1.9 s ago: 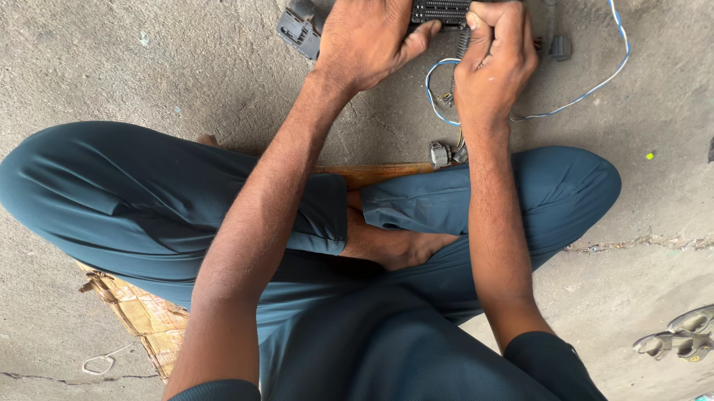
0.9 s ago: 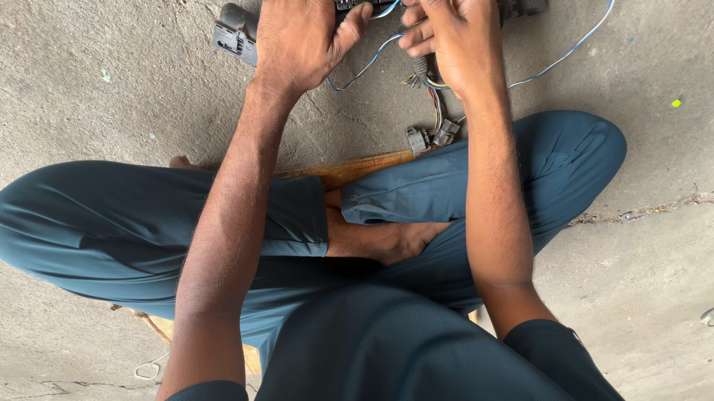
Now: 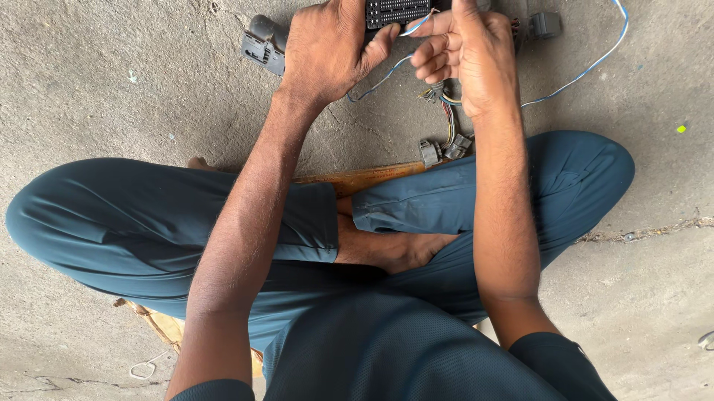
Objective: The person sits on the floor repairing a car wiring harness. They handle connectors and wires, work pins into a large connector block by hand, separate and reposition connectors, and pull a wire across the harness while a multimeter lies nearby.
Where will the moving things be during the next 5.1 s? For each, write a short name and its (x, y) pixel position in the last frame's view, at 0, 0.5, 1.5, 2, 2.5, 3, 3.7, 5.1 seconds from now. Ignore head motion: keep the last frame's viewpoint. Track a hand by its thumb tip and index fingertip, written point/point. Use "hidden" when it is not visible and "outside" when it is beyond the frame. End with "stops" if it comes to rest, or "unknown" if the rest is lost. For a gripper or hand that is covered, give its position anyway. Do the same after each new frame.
large black multi-pin connector block: (398, 11) (398, 8) outside outside stops
blue and white twisted wire: (402, 61) (444, 96) (420, 82) (419, 84) (416, 87) stops
left hand: (394, 29)/outside (400, 30)/outside (399, 20)/outside (400, 20)/outside (401, 16)/outside (404, 20)/outside stops
right hand: outside/(423, 34) (443, 7)/(438, 17) outside outside outside/(442, 0) (444, 1)/outside (435, 4)/(434, 4) (442, 4)/(444, 8)

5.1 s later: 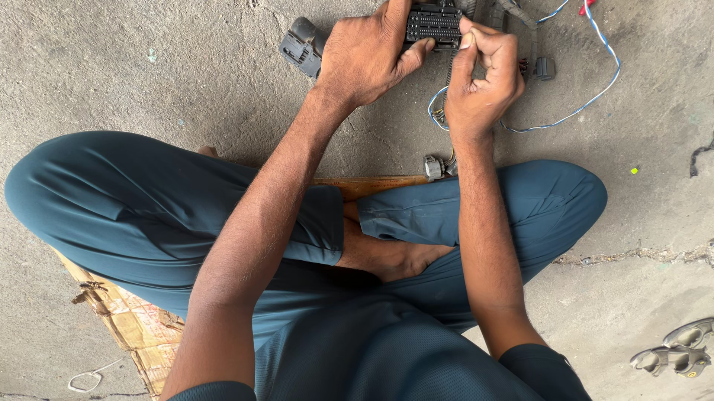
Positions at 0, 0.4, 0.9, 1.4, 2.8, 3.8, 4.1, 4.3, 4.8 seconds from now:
left hand: (432, 47)/outside (429, 43)/outside (430, 42)/outside (424, 39)/outside (426, 50)/(404, 11) (428, 48)/(406, 5) (429, 48)/(403, 3) (428, 47)/outside (431, 48)/outside
right hand: (469, 36)/(471, 40) (462, 37)/(467, 41) (487, 30)/(488, 35) (480, 27)/(480, 29) (464, 41)/(464, 42) (470, 38)/(473, 40) (466, 39)/(470, 42) (461, 38)/(466, 43) (462, 44)/(468, 46)

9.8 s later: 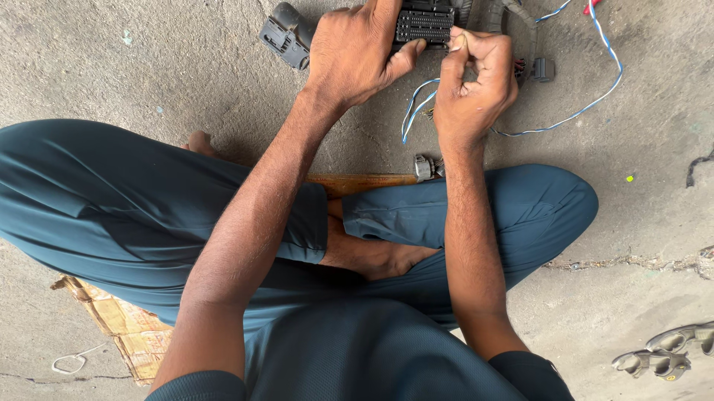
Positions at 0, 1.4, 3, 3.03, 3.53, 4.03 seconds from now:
left hand: (424, 43)/outside (423, 42)/outside (423, 45)/(392, 9) (423, 45)/(392, 10) (420, 46)/(395, 3) unknown

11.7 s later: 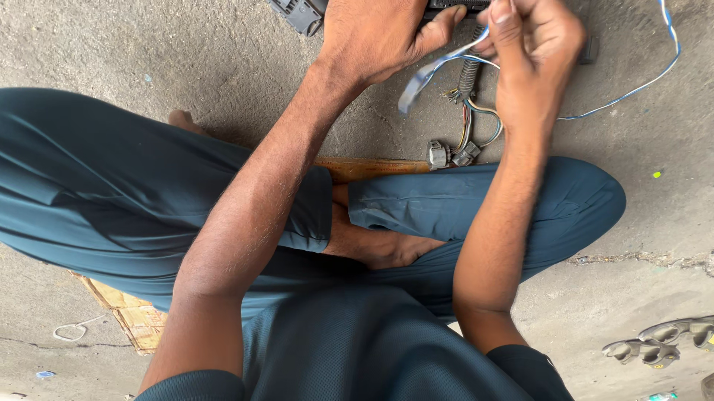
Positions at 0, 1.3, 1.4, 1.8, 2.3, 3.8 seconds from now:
blue and white twisted wire: (448, 58) (475, 99) (470, 100) (478, 104) (476, 110) (459, 102)
right hand: (497, 4)/(489, 23) (524, 0)/(501, 47) outside/(499, 48) (503, 0)/(496, 18) (494, 1)/(500, 13) outside/(501, 11)

